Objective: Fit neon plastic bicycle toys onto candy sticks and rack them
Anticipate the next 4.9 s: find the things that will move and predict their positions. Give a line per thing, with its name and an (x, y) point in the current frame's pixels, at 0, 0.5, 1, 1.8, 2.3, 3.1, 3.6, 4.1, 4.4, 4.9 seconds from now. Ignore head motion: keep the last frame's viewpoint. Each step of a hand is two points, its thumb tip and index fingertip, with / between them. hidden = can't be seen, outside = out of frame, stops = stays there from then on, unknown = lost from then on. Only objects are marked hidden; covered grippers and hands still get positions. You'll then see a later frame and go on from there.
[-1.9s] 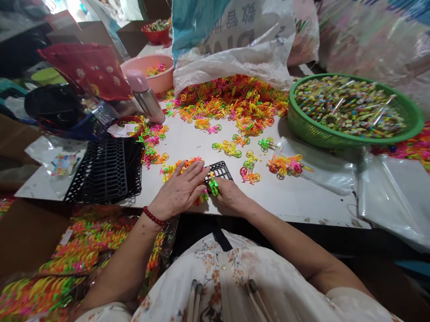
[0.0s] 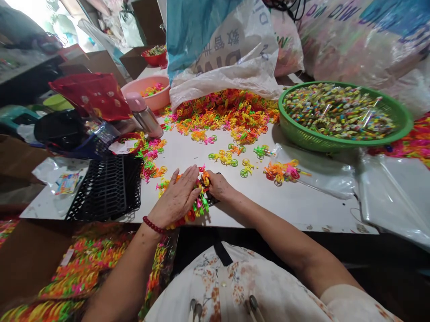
pink and yellow bicycle toy: hidden (217, 167) (215, 171) (215, 171) (216, 169) (202, 177) (200, 185) hidden hidden hidden
yellow-orange bicycle toy: (273, 172) (273, 172) (273, 172) (273, 172) (273, 172) (273, 172) (273, 172) (275, 172) (272, 171) (231, 181)
left hand: (199, 190)/(201, 171) (186, 189)/(195, 175) (195, 186)/(202, 181) (196, 184)/(205, 178) (203, 202)/(214, 190) (196, 184)/(198, 166) (197, 187)/(203, 173) (201, 193)/(211, 178) (209, 208)/(215, 197) (209, 202)/(215, 187)
right hand: (207, 184)/(203, 182) (219, 176)/(217, 174) (207, 193)/(207, 183) (197, 197)/(198, 185) (219, 180)/(214, 175) (203, 182)/(200, 180) (202, 185)/(201, 182) (293, 178)/(287, 174) (277, 177)/(272, 172) (227, 190)/(230, 190)

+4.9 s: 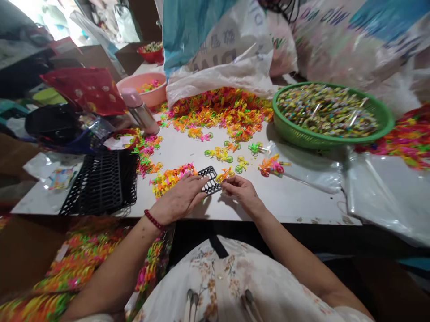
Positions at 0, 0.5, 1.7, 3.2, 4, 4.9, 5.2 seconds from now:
black plastic grid rack: (193, 183) (191, 186) (192, 185) (194, 192) stops
yellow-orange bicycle toy: (226, 176) (225, 184) (205, 191) hidden hidden hidden hidden
pink bicycle toy: (275, 166) (275, 166) (275, 166) (217, 172) (206, 172) hidden hidden
left hand: (204, 196)/(210, 182) (198, 192)/(209, 177) (205, 198)/(212, 183) (201, 188)/(203, 171) (203, 191)/(207, 171) (203, 195)/(212, 180) (208, 208)/(213, 201)
right hand: (222, 185)/(224, 185) (223, 189)/(228, 177) (205, 196)/(202, 192) (212, 175)/(211, 176) (204, 180)/(200, 179) (279, 174)/(273, 172) (261, 175)/(258, 174)

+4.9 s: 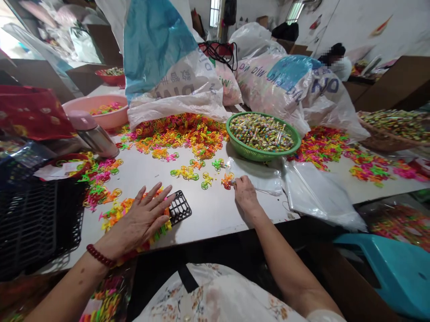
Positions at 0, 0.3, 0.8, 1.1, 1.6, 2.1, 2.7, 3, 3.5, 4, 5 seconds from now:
black plastic grid rack: (157, 216) (157, 215) (149, 217) (148, 217) (147, 217) (146, 216) (150, 210) (152, 215) (149, 218) (146, 219) (133, 214)
orange bicycle toy: (228, 181) (218, 181) (187, 201) (177, 209) (179, 204) (171, 215) (171, 217) (163, 224) (163, 224) (163, 224) hidden
bright green bicycle toy: (218, 165) (218, 165) (218, 165) (218, 165) (218, 165) (218, 165) (218, 165) (217, 164) (190, 178) hidden hidden
left hand: (167, 216)/(176, 199) (171, 229)/(177, 220) (168, 222)/(177, 207) (165, 221)/(177, 205) (165, 220)/(176, 204) (164, 220)/(175, 201) (175, 227)/(181, 205) (173, 226)/(179, 205) (169, 239)/(176, 210) (160, 209)/(162, 188) (146, 205)/(149, 188)
right hand: (238, 184)/(234, 183) (223, 187)/(221, 186) (186, 207)/(184, 205) (179, 217)/(173, 214) (182, 213)/(185, 210) (176, 218)/(174, 218) (175, 223)/(171, 219) (212, 176)/(208, 174) (191, 185)/(190, 184) unknown

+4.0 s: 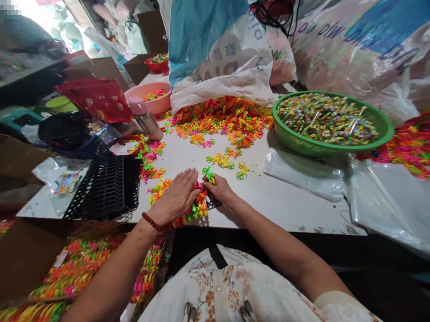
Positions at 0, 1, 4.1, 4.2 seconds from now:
black plastic grid rack: (190, 199) (177, 192) (171, 188) (171, 188)
left hand: (200, 192)/(201, 173) (187, 186)/(189, 171) (226, 159)/(223, 160) (226, 158)/(223, 160)

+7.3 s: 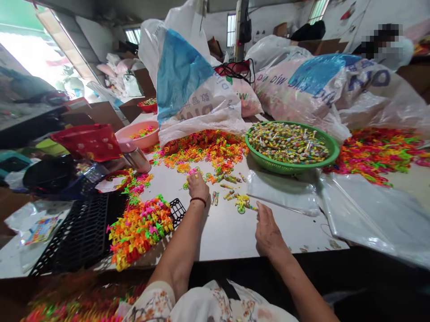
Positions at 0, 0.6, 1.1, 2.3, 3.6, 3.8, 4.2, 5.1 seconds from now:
yellow bicycle toy with green wheel: hidden hidden hidden (223, 222) (231, 221) (253, 210) hidden hidden
candy stick: hidden (238, 233) (236, 239) (233, 225) (238, 228) (263, 214) hidden hidden
right hand: (258, 221)/(255, 201) (234, 222)/(233, 217) (232, 228)/(232, 218) (226, 224)/(229, 223) (233, 228)/(231, 228) (253, 214)/(253, 212) (243, 216)/(243, 214) (214, 197)/(213, 192)

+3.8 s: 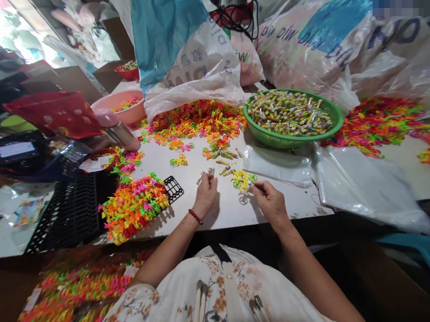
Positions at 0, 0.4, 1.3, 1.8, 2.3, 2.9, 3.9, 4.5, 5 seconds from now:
yellow bicycle toy: hidden hidden hidden hidden (193, 166) (211, 181) (235, 180) (236, 176) (236, 176)
yellow and orange bicycle toy: hidden hidden hidden hidden (187, 170) (202, 184) (194, 166) (204, 176) (211, 184)
left hand: (215, 179)/(214, 181) (223, 184)/(225, 192) (196, 173)/(197, 167) (197, 165)/(200, 161) (191, 166)/(188, 169) (211, 185)/(207, 180) (189, 163)/(188, 165) (206, 176)/(202, 174) (214, 187)/(207, 184)
right hand: (247, 187)/(248, 185) (238, 190)/(237, 188) (208, 173)/(207, 168) (208, 174)/(208, 172) (214, 175)/(213, 163) (225, 189)/(225, 189) (227, 187)/(225, 189) (219, 188)/(223, 183) (217, 193)/(218, 189)

